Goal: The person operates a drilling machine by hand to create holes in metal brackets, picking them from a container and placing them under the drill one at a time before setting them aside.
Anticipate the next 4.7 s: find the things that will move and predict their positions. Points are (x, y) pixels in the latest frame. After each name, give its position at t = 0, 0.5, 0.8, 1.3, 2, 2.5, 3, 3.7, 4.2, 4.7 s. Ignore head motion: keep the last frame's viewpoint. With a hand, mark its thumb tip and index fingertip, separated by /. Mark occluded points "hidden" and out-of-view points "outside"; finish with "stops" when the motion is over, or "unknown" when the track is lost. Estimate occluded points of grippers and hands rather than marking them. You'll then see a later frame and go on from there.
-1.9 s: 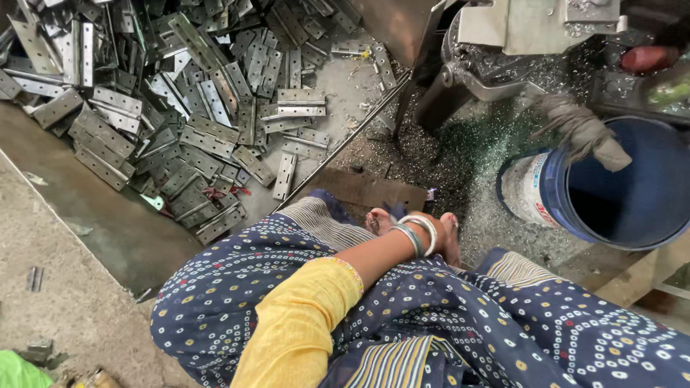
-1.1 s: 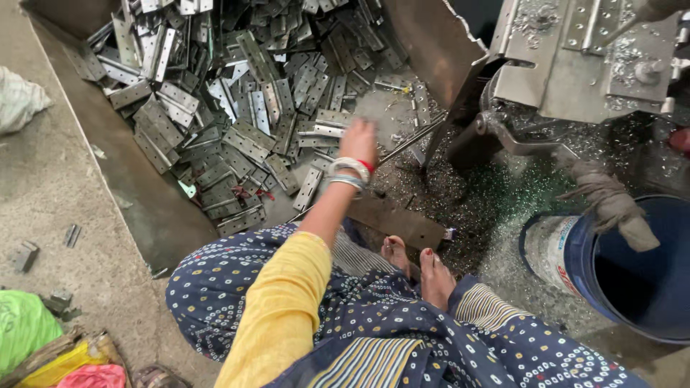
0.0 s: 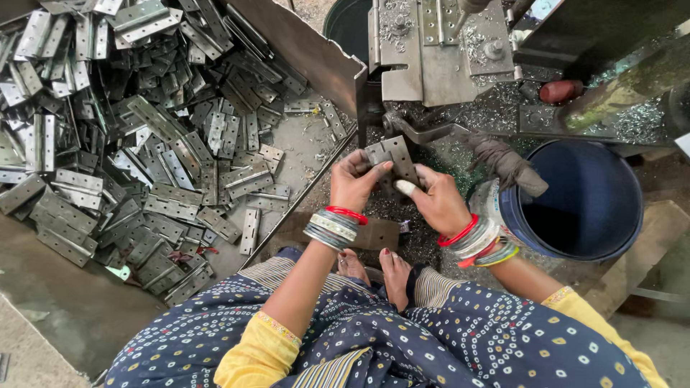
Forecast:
steel hinge with holes: (392, 162) (471, 81) (452, 73) (455, 68) (456, 58) (459, 57) (460, 45) (461, 43) (458, 37) (458, 26)
steel hinge with holes: (440, 22) (440, 22) (440, 22) (440, 22) (450, 3) (450, 2) outside outside outside hidden
cloth-wrapped drill lever: (499, 158) (499, 158) (499, 158) (497, 157) (493, 193) (488, 183) (494, 177) (502, 170) (504, 168) (489, 186)
left hand: (387, 163)/(384, 157) (393, 167)/(394, 164) (410, 161)/(403, 155) (465, 120)/(442, 70) (462, 113)/(446, 58) (465, 120)/(445, 63) (466, 121)/(441, 65) (468, 114)/(446, 59) (468, 106)/(444, 58) (470, 96)/(446, 46)
right hand: (400, 186)/(396, 174) (471, 122)/(468, 100) (445, 119)/(443, 89) (500, 179)/(532, 166) (501, 209)/(519, 183) (500, 206)/(513, 179) (509, 207)/(520, 180) (521, 207)/(531, 174) (523, 205)/(533, 173) (509, 218)/(520, 192)

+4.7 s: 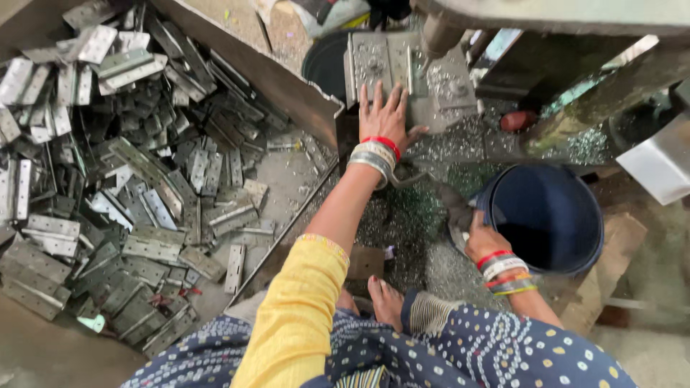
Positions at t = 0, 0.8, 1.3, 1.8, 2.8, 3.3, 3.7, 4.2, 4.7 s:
steel hinge with holes: (410, 71) (412, 76) (410, 61) (410, 60) (443, 165) (410, 111) (411, 111) (417, 99) (416, 94)
cloth-wrapped drill lever: (455, 207) (471, 186) (471, 189) (467, 195) (478, 189) (468, 183) (461, 178) (470, 184) (462, 204)
left hand: (428, 127)/(404, 85) (438, 131)/(407, 89) (432, 117)/(407, 76) (433, 114)/(406, 76) (429, 174)/(431, 168) (403, 147)/(388, 129) (428, 139)/(408, 110) (428, 126)/(413, 100) (424, 122)/(411, 97)
right hand: (475, 236)/(483, 210) (496, 214)/(501, 187) (491, 228)/(501, 205) (487, 228)/(495, 209) (467, 212)/(494, 165) (432, 139)/(423, 117) (464, 203)/(480, 169) (480, 212)/(498, 188) (475, 225)/(487, 208)

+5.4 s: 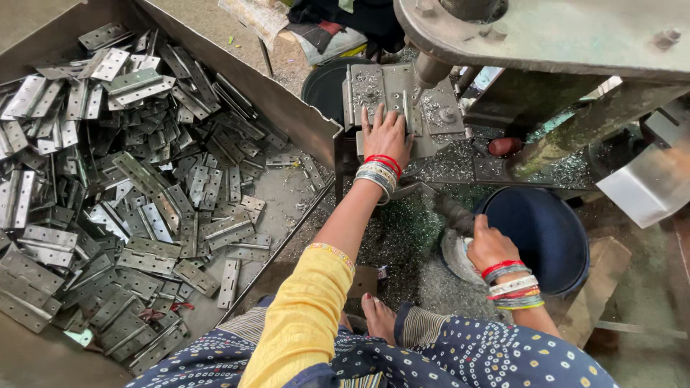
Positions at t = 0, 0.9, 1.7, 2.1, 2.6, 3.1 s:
steel hinge with holes: (405, 112) (407, 105) (405, 95) (403, 92) stops
cloth-wrapped drill lever: (456, 216) (454, 212) (447, 225) (456, 211) (445, 228) (446, 211)
left hand: (411, 136)/(402, 120) (400, 128)/(400, 114) (399, 124)/(399, 110) (400, 113)/(400, 104) (372, 127)/(365, 107) (245, 217)/(227, 211)
right hand: (473, 242)/(483, 226) (476, 241)/(484, 225) (461, 246)/(467, 232) (478, 239)/(484, 222) (456, 248)/(469, 229) (454, 236)/(471, 214)

